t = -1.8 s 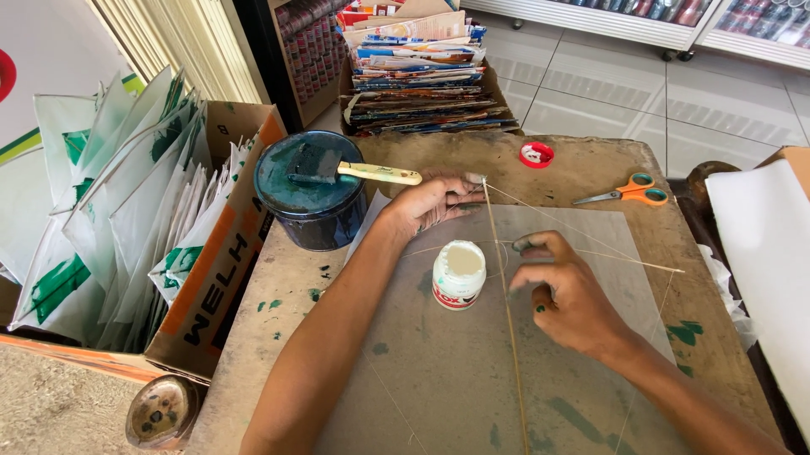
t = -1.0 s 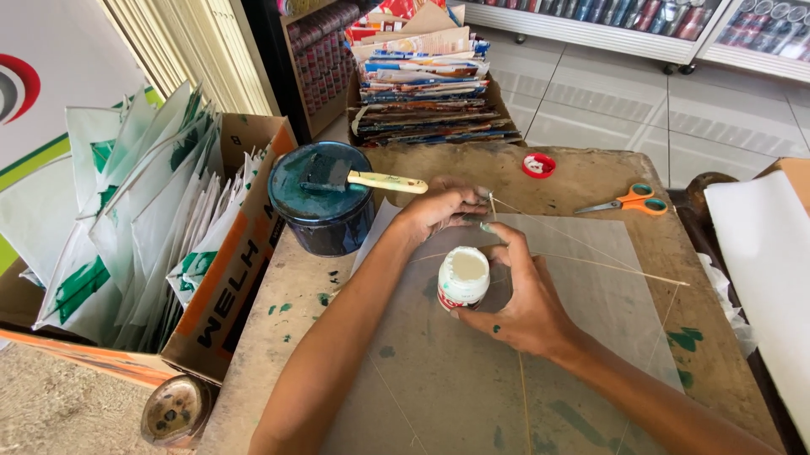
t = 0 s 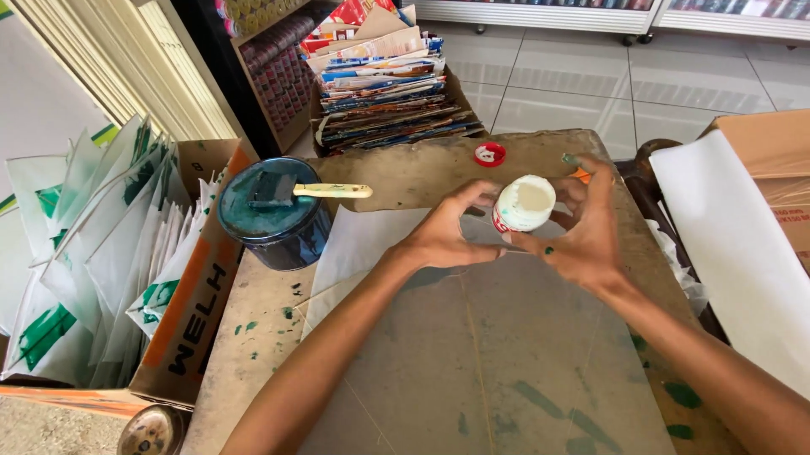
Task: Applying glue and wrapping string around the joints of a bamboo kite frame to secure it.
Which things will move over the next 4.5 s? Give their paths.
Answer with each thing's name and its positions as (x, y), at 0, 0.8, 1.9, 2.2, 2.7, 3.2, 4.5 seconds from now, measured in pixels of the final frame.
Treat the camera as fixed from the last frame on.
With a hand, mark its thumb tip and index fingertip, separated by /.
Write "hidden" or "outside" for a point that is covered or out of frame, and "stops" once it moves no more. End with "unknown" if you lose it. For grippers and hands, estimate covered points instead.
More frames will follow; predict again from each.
white glue jar with red label: (523, 205) (528, 197) (545, 180) (543, 183) (539, 192) (548, 201) (541, 194)
left hand: (497, 253)/(505, 194) (515, 217)/(525, 173) (537, 217)/(533, 181) (544, 222)/(531, 187) (541, 228)/(529, 189) (533, 218)/(542, 181) (540, 231)/(530, 191)
right hand: (511, 237)/(578, 157) (521, 218)/(537, 204) (537, 204)/(575, 167) (533, 203)/(576, 166) (531, 210)/(556, 179) (541, 216)/(545, 202) (541, 214)/(562, 186)

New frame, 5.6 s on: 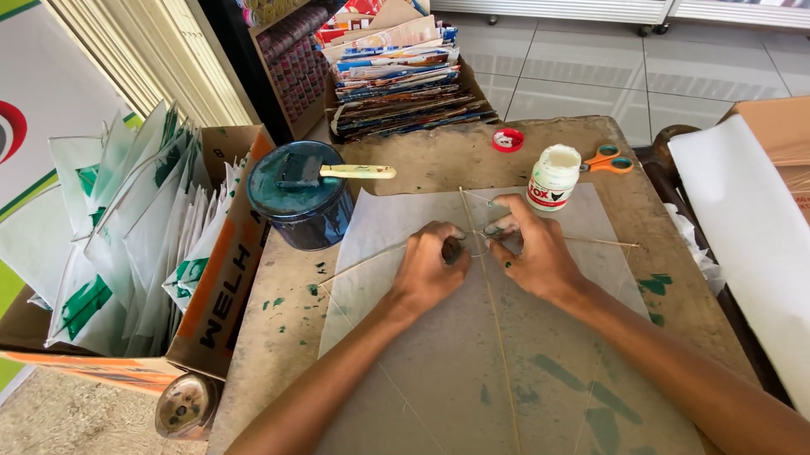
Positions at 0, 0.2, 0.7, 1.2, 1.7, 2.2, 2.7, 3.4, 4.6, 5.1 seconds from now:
left hand: (461, 254)/(461, 240) (467, 257)/(461, 244) (470, 265)/(474, 259) (498, 299)/(473, 235) (487, 303)/(473, 228) (486, 302)/(472, 226) (485, 302)/(472, 226) (485, 304)/(472, 220) (481, 302)/(465, 218) (482, 305)/(465, 219)
right hand: (491, 244)/(492, 206) (493, 246)/(490, 215) (502, 252)/(500, 221) (502, 248)/(501, 209) (505, 263)/(486, 239) (509, 261)/(491, 236) (513, 264)/(484, 251) (521, 273)/(489, 269) (527, 280)/(479, 256) (524, 286)/(483, 280)

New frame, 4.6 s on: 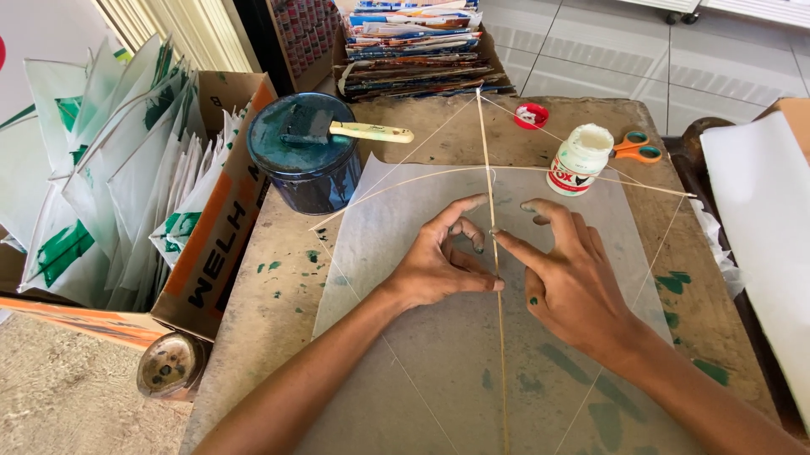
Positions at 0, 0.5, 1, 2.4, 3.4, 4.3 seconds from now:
left hand: (497, 287)/(487, 196) (498, 291)/(487, 197) (477, 256)/(486, 197) (469, 229)/(481, 194) (485, 253)/(483, 198) (489, 264)/(483, 198)
right hand: (547, 268)/(499, 238) (543, 275)/(499, 264) (545, 279)/(500, 271) (543, 267)/(498, 227) (541, 298)/(492, 273) (529, 293)/(495, 279)

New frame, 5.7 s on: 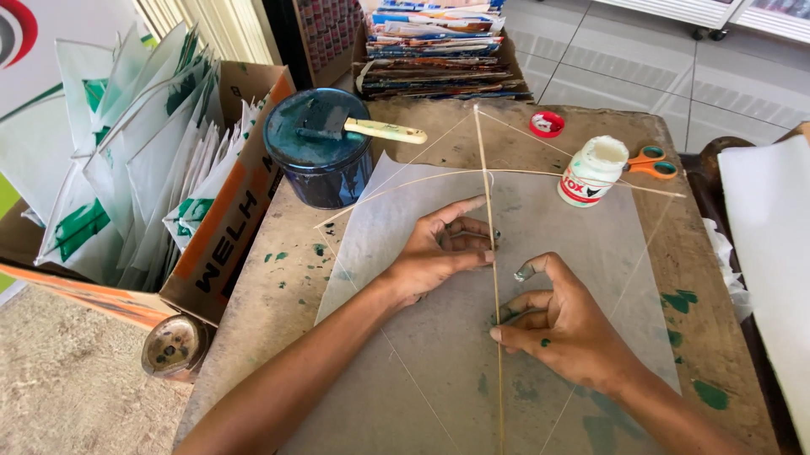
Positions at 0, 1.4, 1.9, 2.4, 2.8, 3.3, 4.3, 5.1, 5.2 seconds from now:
white glue jar with red label: (592, 172) (592, 172) (596, 173) (597, 170) (623, 152) (571, 265) (561, 257) stops
bamboo kite frame with string: (495, 281) (512, 287) (515, 287) (515, 288) stops
left hand: (492, 260)/(490, 200) (514, 337)/(526, 248) (519, 336)/(524, 261) (520, 336)/(525, 266) (520, 338)/(518, 263) (521, 339)/(526, 287) (524, 337)/(524, 282) (514, 354)/(518, 269) (516, 352)/(522, 276)
right hand: (494, 334)/(519, 285) (572, 266)/(584, 217) (587, 170)/(617, 134) (593, 159)/(632, 116) (623, 159)/(697, 94) (565, 268)/(593, 235) (539, 287)/(557, 272) (571, 300)/(587, 251) (586, 300)/(592, 255)

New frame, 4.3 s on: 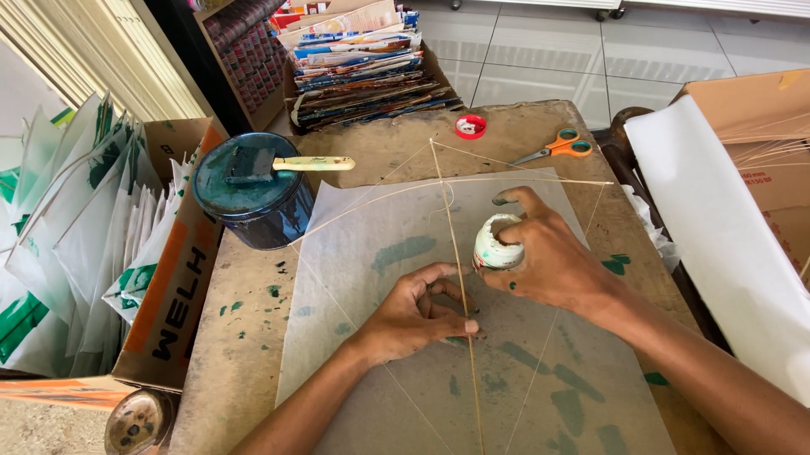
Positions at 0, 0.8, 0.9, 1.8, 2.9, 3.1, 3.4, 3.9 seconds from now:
bamboo kite frame with string: (463, 293) (461, 295) (460, 290) (449, 293) stops
left hand: (476, 329)/(470, 276) (469, 346)/(463, 265) (470, 344)/(467, 271) (459, 351)/(461, 266) (456, 351)/(458, 267) stops
right hand: (484, 278)/(497, 261) (509, 284)/(513, 236) (518, 281)/(514, 240) (471, 313)/(455, 281) (477, 309)/(454, 275) (478, 311)/(447, 279) (476, 312)/(448, 279) (478, 311)/(449, 271)

